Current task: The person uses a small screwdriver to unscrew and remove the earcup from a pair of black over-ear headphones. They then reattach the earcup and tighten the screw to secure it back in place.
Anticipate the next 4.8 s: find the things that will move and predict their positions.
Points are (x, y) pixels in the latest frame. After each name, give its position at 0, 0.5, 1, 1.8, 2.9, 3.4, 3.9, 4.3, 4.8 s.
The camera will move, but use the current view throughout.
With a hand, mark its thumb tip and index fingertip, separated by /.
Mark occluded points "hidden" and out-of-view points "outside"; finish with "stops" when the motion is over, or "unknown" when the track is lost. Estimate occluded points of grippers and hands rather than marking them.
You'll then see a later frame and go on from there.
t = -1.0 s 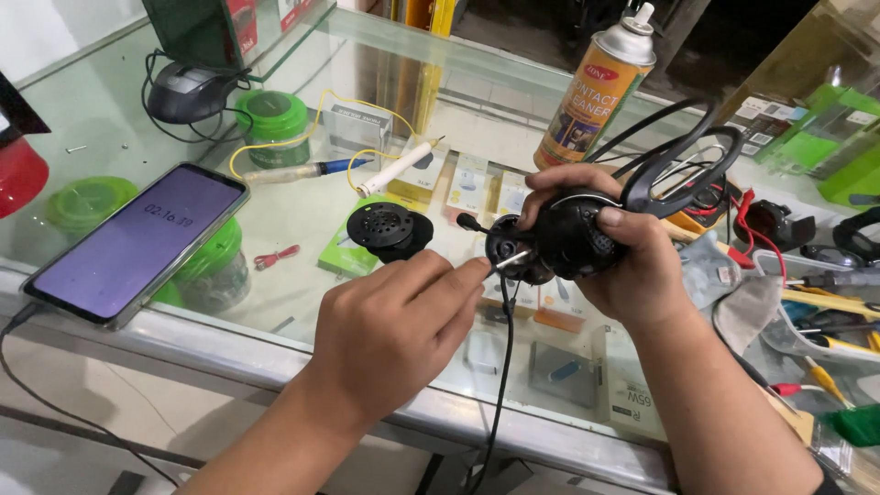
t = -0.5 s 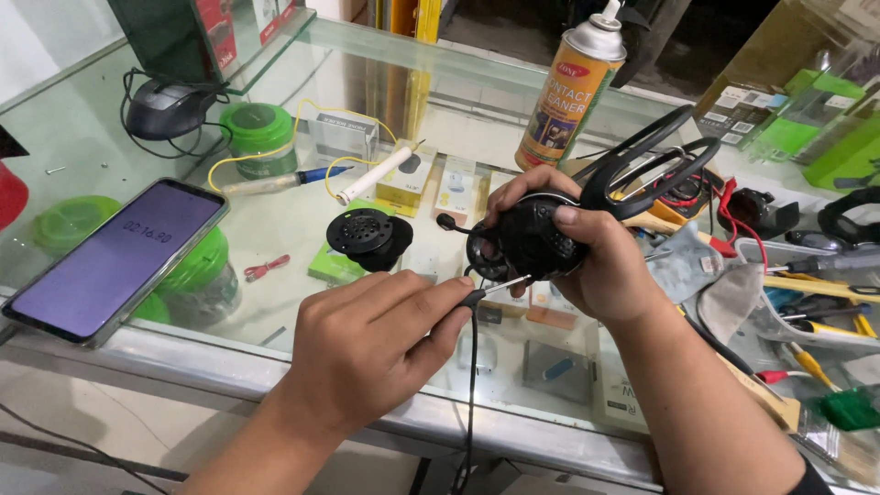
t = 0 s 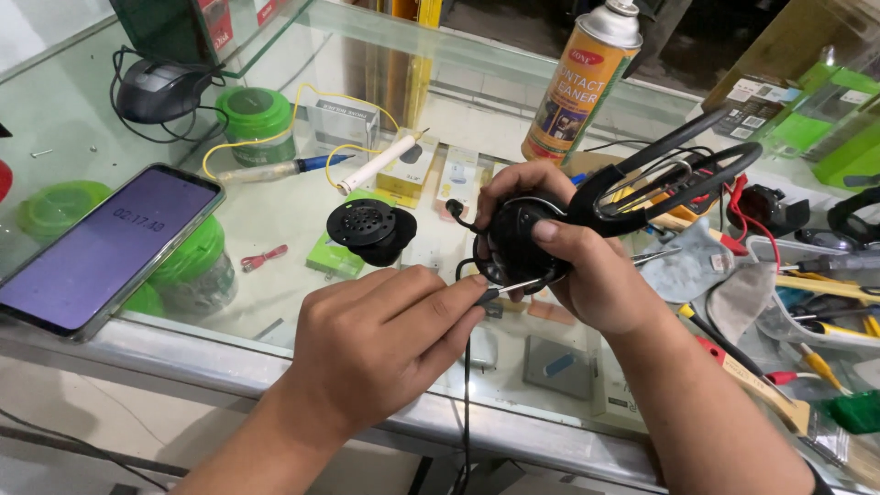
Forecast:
black over-ear headphones: (575, 213) (570, 216) (556, 217) (581, 210) (580, 213) (570, 215) (573, 212) (562, 217) (568, 235)
small black-handled screwdriver: (492, 293) (493, 292) (499, 279) (525, 287) (506, 301) (480, 292) (481, 304) (508, 304) (495, 310)
left hand: (474, 298)/(478, 287) (476, 288)/(473, 289) (476, 282)/(471, 291) (502, 298)/(502, 288) (487, 302)/(497, 291) (474, 293)/(459, 331) (489, 315)/(479, 304) (477, 315)/(487, 318) (492, 303)/(483, 350)
right hand: (535, 229)/(496, 200) (525, 222)/(503, 212) (513, 220)/(502, 208) (540, 222)/(531, 220) (540, 220)/(542, 217) (540, 216)/(533, 222) (533, 220)/(530, 219) (523, 233)/(522, 232) (526, 230)/(517, 242)

